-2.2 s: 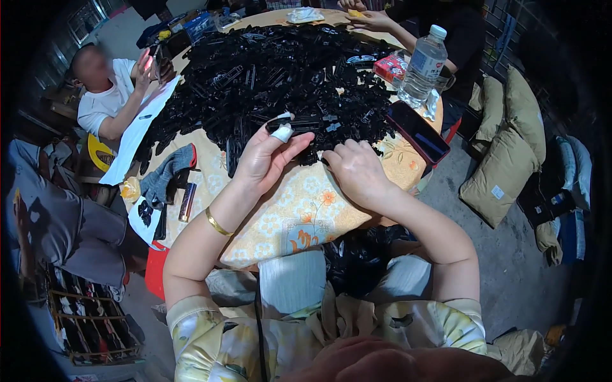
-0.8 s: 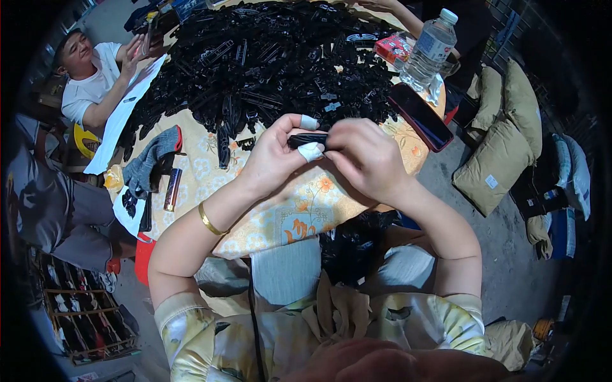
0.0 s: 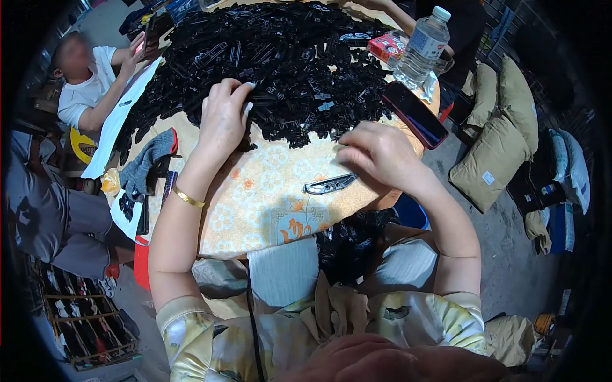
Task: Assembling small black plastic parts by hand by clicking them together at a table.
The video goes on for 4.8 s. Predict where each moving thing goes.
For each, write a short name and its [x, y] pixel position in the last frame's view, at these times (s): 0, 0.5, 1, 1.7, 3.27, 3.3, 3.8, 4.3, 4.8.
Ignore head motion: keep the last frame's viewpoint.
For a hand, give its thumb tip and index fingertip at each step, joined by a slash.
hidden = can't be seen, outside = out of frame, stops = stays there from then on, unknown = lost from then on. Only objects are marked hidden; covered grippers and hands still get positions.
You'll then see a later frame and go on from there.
black oblong plastic housing: hidden [267, 99] [296, 126] [307, 131] [311, 152] [313, 150] [321, 161] [324, 176] [324, 176]
small cross-shaped plastic insert: hidden [346, 143] [343, 127] [317, 132] hidden hidden hidden hidden hidden
left hand: [247, 107]/[250, 83] [264, 114]/[256, 97] [297, 138]/[292, 121] [311, 145]/[310, 122] [311, 166]/[318, 144] [309, 166]/[316, 142] [312, 170]/[316, 150] [249, 118]/[265, 99] [259, 99]/[255, 87]
right hand: [341, 159]/[346, 146] [349, 147]/[357, 139] [347, 124]/[340, 116] [329, 144]/[327, 137] [327, 163]/[327, 140] [327, 161]/[326, 135] [330, 170]/[332, 149] [350, 129]/[359, 118] [352, 118]/[354, 107]

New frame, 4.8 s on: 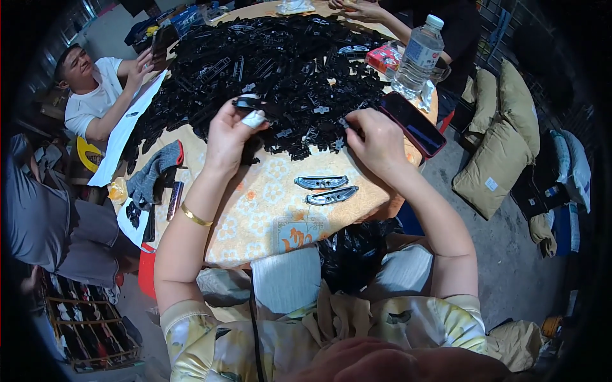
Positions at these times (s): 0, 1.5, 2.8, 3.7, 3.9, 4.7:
black oblong plastic housing: [251, 104] [299, 167] [319, 180] [327, 175] [322, 186] [327, 186]
black oblong plastic housing: hidden hidden hidden [235, 113] [244, 111] [290, 135]
left hand: [259, 113]/[255, 101] [297, 141]/[310, 149] [244, 135]/[229, 125] [239, 127]/[229, 104] [253, 117]/[249, 99] [294, 139]/[298, 127]
right hand: [350, 129]/[350, 118] [326, 169]/[315, 160] [334, 184]/[334, 172] [330, 148]/[328, 137] [324, 175]/[320, 167] [327, 134]/[325, 129]

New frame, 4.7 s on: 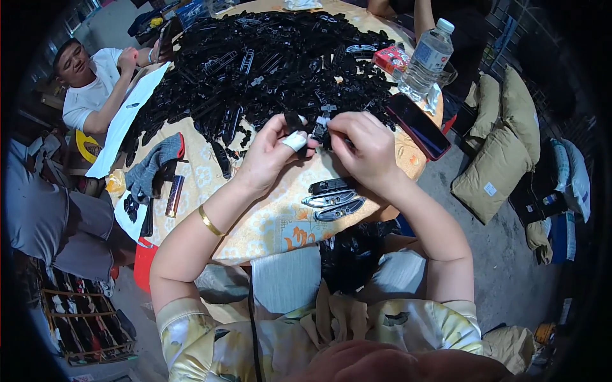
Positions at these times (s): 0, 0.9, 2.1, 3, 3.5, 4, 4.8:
black oblong plastic housing: [296, 132] [280, 117] [320, 156] [332, 185] stops
black oblong plastic housing: hidden hidden hidden [230, 107] [321, 160] [314, 151] [329, 169]
small cross-shaped plastic insert: [322, 122] [326, 109] hidden hidden hidden hidden hidden
small cross-shaped plastic insert: hidden hidden hidden hidden [350, 137] [322, 151] hidden
left hand: [301, 136]/[305, 124] [281, 116]/[289, 105] [310, 169]/[314, 144] [236, 112]/[226, 102] [317, 170]/[320, 153] [316, 161]/[315, 144] [280, 147]/[287, 123]
right hand: [335, 133]/[334, 127] [326, 125]/[326, 119] [325, 164]/[327, 139] [349, 148]/[352, 138] [354, 137]/[353, 134] [338, 164]/[334, 156] [334, 175]/[336, 158]

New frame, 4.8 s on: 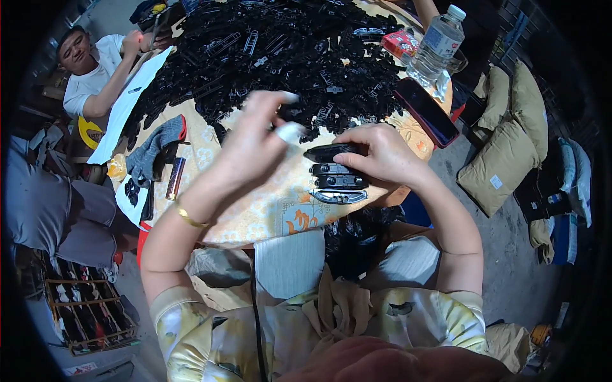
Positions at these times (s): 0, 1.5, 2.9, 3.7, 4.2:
black oblong plastic housing: [333, 152] [335, 179] stops
black oblong plastic housing: hidden [313, 111] [317, 145] [329, 140] [319, 169]
left hand: [282, 129]/[290, 104] [316, 114]/[321, 102] [324, 120]/[338, 121] [323, 152]/[330, 129] [213, 84]/[207, 68]
right hand: [338, 158]/[341, 141] [339, 121]/[343, 115] [340, 143]/[342, 131] [341, 151]/[340, 127] [339, 167]/[341, 155]

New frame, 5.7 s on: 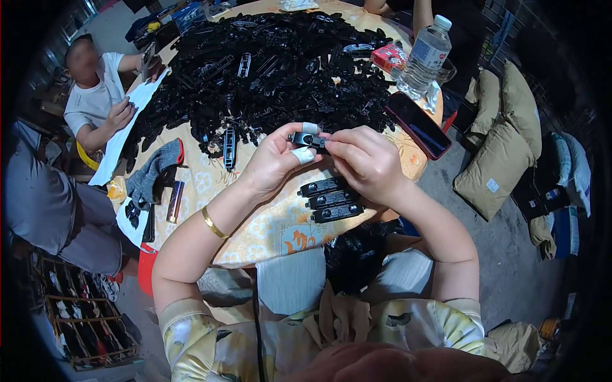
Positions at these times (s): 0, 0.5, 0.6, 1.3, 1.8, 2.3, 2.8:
black oblong plastic housing: [310, 140] [315, 144] [314, 146] [320, 177] stops
black oblong plastic housing: hidden hidden hidden [224, 97] [288, 123] [305, 134] [315, 145]
left hand: [313, 152]/[316, 129] [312, 152]/[313, 131] [313, 155]/[314, 135] [231, 100]/[221, 88] [287, 122]/[283, 105] [303, 137]/[303, 125] [311, 153]/[313, 134]
right hand: [333, 155]/[332, 145] [325, 159]/[326, 142] [324, 161]/[325, 144] [344, 153]/[349, 143] [343, 153]/[346, 143] [348, 138]/[347, 131] [331, 148]/[333, 140]

